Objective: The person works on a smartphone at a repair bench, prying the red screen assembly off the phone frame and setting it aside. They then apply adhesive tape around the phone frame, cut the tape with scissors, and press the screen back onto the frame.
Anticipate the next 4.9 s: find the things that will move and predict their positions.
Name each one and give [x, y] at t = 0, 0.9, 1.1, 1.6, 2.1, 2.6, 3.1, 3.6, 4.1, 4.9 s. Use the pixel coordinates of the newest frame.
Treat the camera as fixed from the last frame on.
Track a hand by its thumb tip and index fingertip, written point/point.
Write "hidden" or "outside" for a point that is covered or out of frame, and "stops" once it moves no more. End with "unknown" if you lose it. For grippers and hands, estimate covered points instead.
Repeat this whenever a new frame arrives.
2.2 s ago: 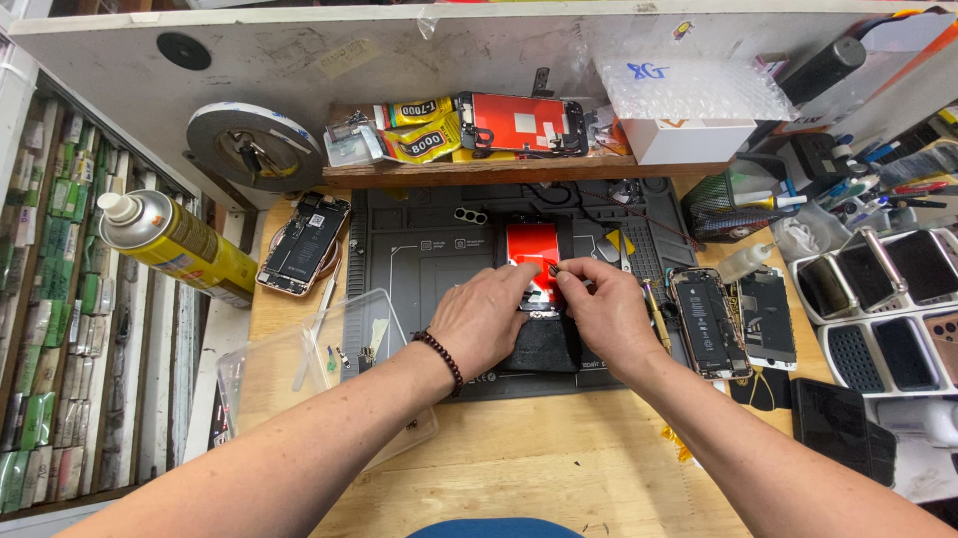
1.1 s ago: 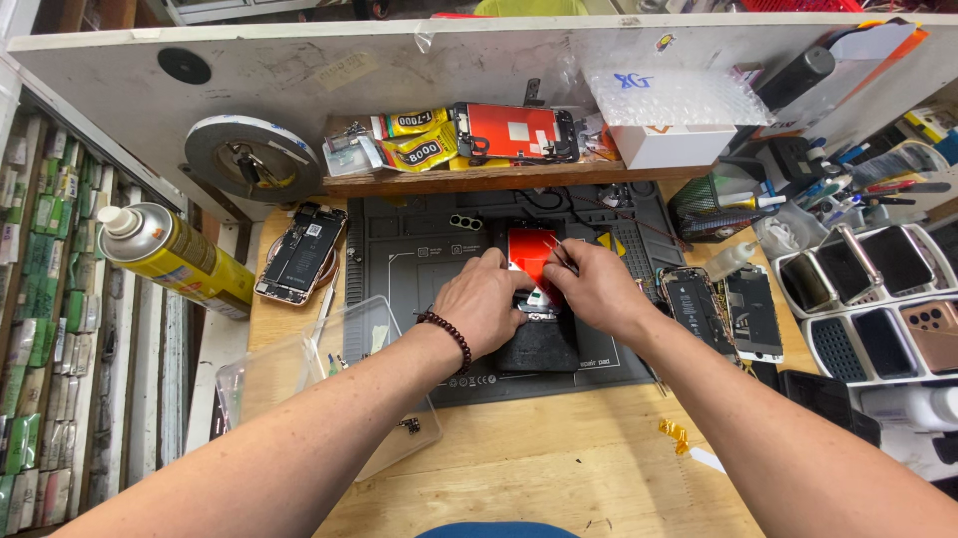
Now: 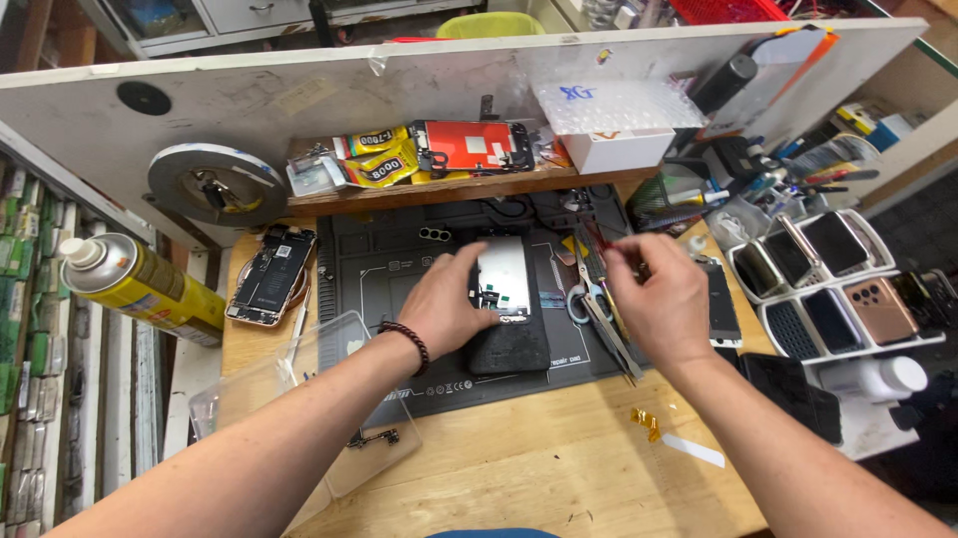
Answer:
red translucent protective film: [602, 242] [553, 310] [542, 325] stops
metal tweezers: [605, 242] [515, 273] [514, 269] [516, 264] [500, 262] [485, 259] [482, 258] [483, 258] [503, 268] [537, 284]
left hand: [492, 317]/[481, 247] [493, 307]/[463, 260] [493, 306]/[465, 255] [474, 293]/[464, 260] [480, 301]/[467, 284] [488, 308]/[458, 271] [486, 309]/[448, 276] [487, 306]/[448, 275] [488, 311]/[454, 274] [490, 316]/[450, 278]
right hand: [611, 257]/[617, 253] [504, 308]/[517, 292] [499, 299]/[515, 291] [518, 284]/[519, 285] [489, 282]/[497, 280] [483, 280]/[491, 276] [482, 277]/[488, 271] [487, 283]/[499, 271] [506, 289]/[525, 285] [516, 303]/[533, 295]

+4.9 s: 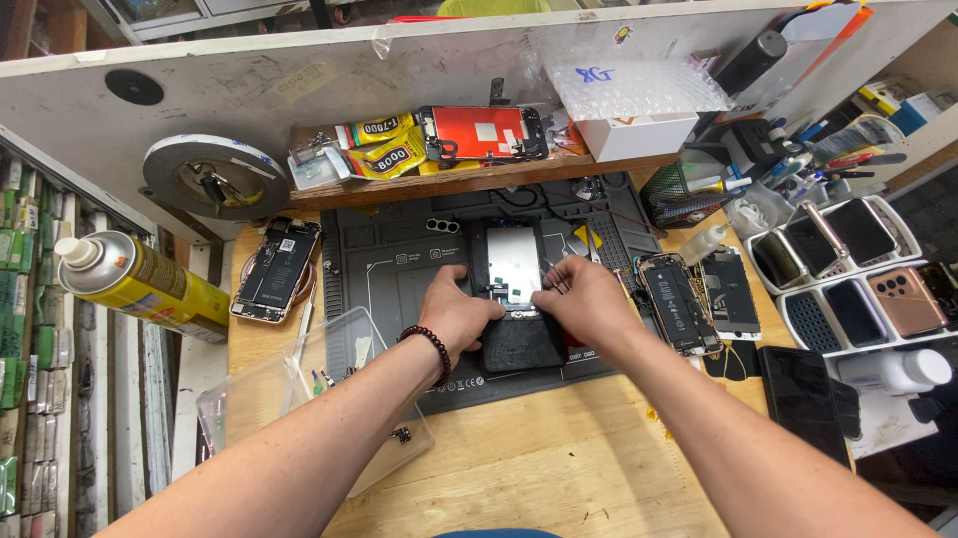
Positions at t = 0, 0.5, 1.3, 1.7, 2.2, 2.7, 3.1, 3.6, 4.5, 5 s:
metal tweezers: [555, 279] [563, 278] hidden hidden [552, 323] hidden hidden hidden hidden hidden
large black tape roll: [217, 178] [217, 178] [217, 178] [217, 178] [210, 166] [204, 169] [192, 180] stops
opened phone with exposed battery: [275, 271] [275, 271] [275, 271] [275, 271] [275, 271] [275, 271] [274, 265] [271, 257] [353, 240] [342, 258]
amber tape roll: hidden hidden hidden hidden hidden hidden hidden hidden [264, 274] [280, 262]
left hand: [505, 311]/[462, 271] [508, 300]/[461, 269] [463, 300]/[461, 298] [212, 154]/[235, 184] [240, 112]/[261, 159] [239, 149]/[254, 172] [293, 234]/[298, 223] [296, 299]/[246, 268] [370, 275]/[338, 255] [274, 291]/[279, 285]
right hand: [532, 297]/[549, 288] [538, 299]/[550, 292] [535, 304]/[554, 293] [466, 296]/[473, 286] [372, 311]/[379, 314] [315, 257]/[320, 262] [458, 310]/[456, 311] [478, 331]/[475, 335] [489, 317]/[488, 322] [497, 315]/[495, 321]

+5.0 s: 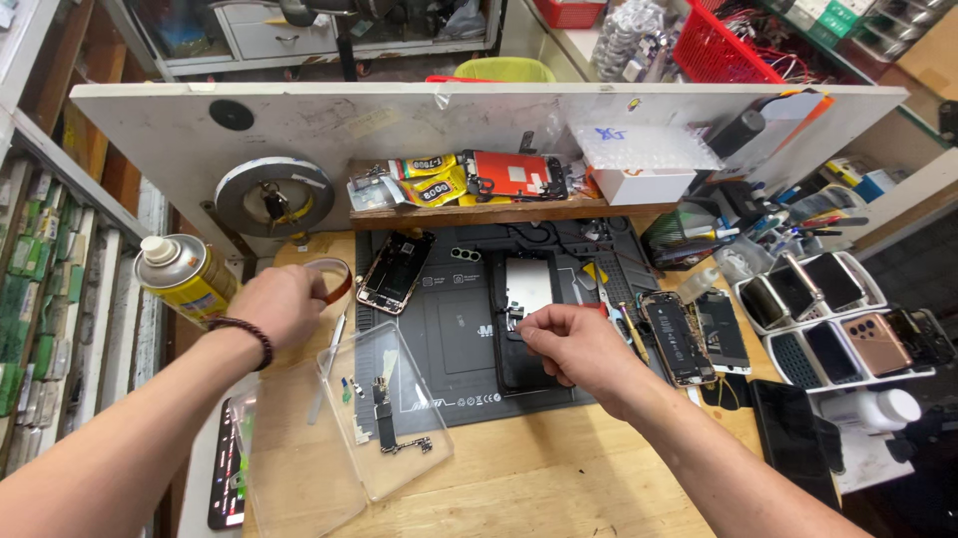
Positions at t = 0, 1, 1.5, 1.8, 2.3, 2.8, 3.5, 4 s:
amber tape roll: [325, 279] [499, 373] [493, 382] [498, 361] [504, 353] [498, 367] [502, 359] [508, 361]
left hand: [318, 305]/[320, 301] [476, 357]/[473, 381] [474, 360]/[470, 385] [462, 334]/[462, 354] [484, 327]/[483, 355] [489, 340]/[481, 360] [480, 329]/[479, 347] [496, 342]/[489, 368]
right hand: [525, 334]/[522, 340] [520, 360]/[499, 356] [521, 373]/[500, 366] [544, 357]/[518, 343] [536, 344]/[511, 329] [533, 358]/[507, 347] [538, 343]/[521, 337] [531, 351]/[516, 347]

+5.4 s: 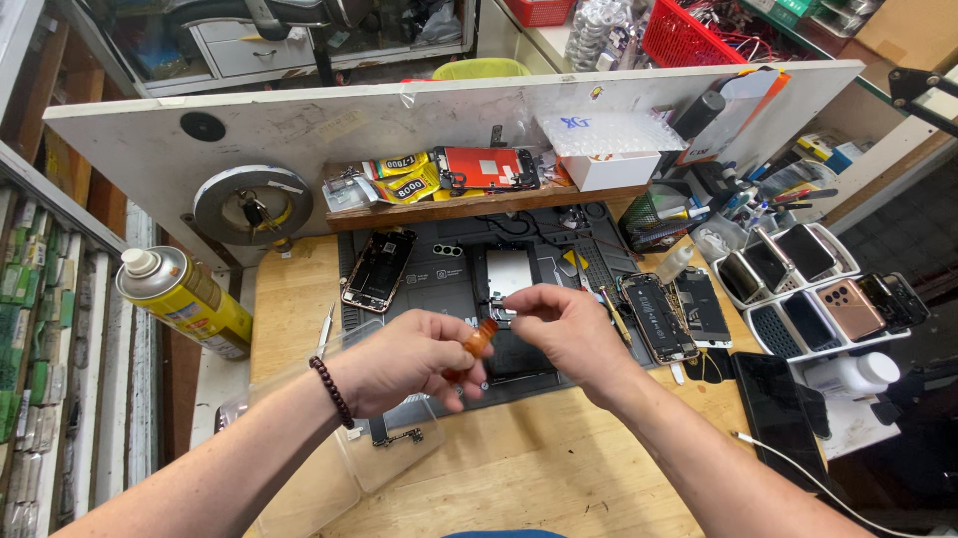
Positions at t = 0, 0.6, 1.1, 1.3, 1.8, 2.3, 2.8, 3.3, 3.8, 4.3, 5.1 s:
amber tape roll: [470, 351] [482, 343] [473, 327] [469, 326] [455, 339] [465, 331] [487, 349] [459, 369] [452, 356] [435, 362] [435, 373]
left hand: [473, 357]/[484, 359] [494, 355]/[498, 353] [498, 356]/[500, 351] [495, 353]/[498, 344] [478, 371]/[486, 365] [483, 356]/[490, 353] [500, 364]/[481, 385] [491, 338]/[492, 349] [502, 334]/[494, 342] [490, 351]/[478, 357] [477, 347]/[495, 354]
right hand: [513, 318]/[503, 305] [499, 329]/[500, 328] [512, 339]/[521, 340] [509, 328]/[509, 317] [495, 344]/[505, 345] [498, 335]/[497, 333] [514, 336]/[513, 349] [536, 321]/[534, 330] [545, 319]/[542, 329] [539, 316]/[540, 310] [527, 315]/[490, 339]

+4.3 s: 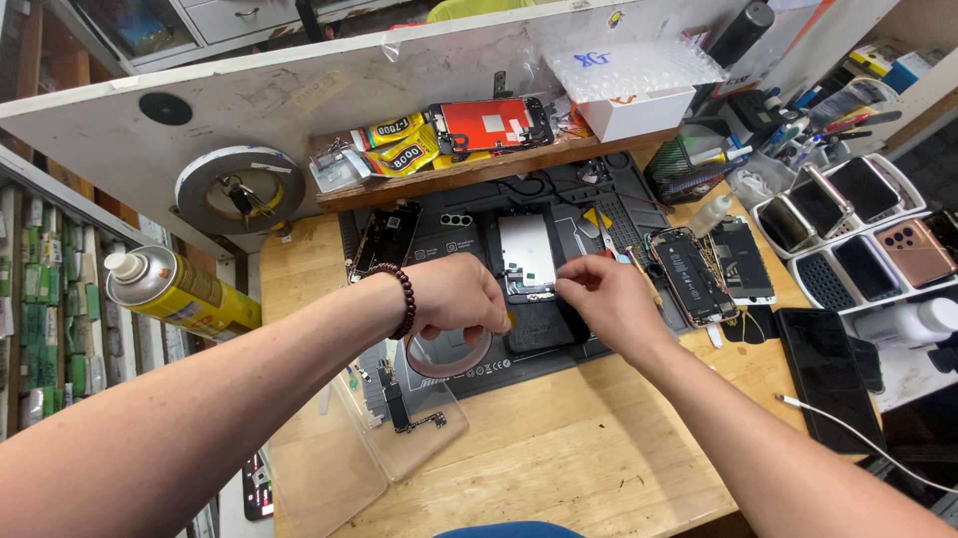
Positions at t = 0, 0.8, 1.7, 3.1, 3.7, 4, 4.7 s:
amber tape roll: [448, 345] [447, 361] [467, 337] [458, 355] [456, 367] [455, 372] hidden
left hand: [506, 331]/[494, 337] [491, 330]/[512, 335] [487, 280]/[512, 277] [490, 305]/[523, 288] [492, 321]/[523, 306] [494, 336]/[522, 328] [510, 286]/[492, 298]
right hand: [558, 285]/[559, 277] [545, 289]/[505, 319] [515, 290]/[500, 285] [544, 286]/[545, 278] [557, 264]/[529, 286] [549, 304]/[539, 279] [558, 285]/[573, 257]

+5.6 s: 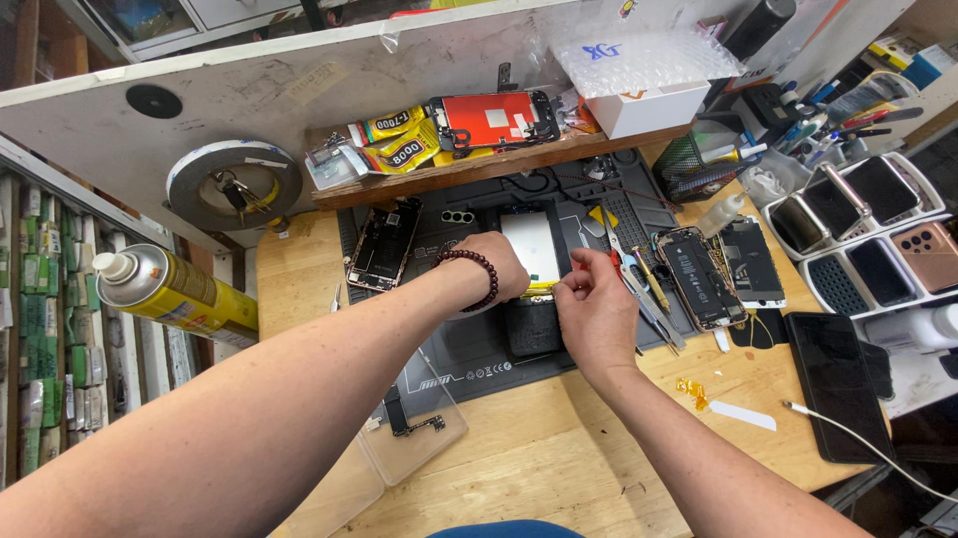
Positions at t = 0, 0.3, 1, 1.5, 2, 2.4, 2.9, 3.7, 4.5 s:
right hand: [558, 287]/[574, 256] [558, 287]/[573, 253] [537, 290]/[568, 277] [524, 292]/[568, 277] [524, 294]/[568, 274] [526, 294]/[570, 276] [539, 288]/[569, 279] [638, 272]/[642, 269] [648, 276]/[645, 255]

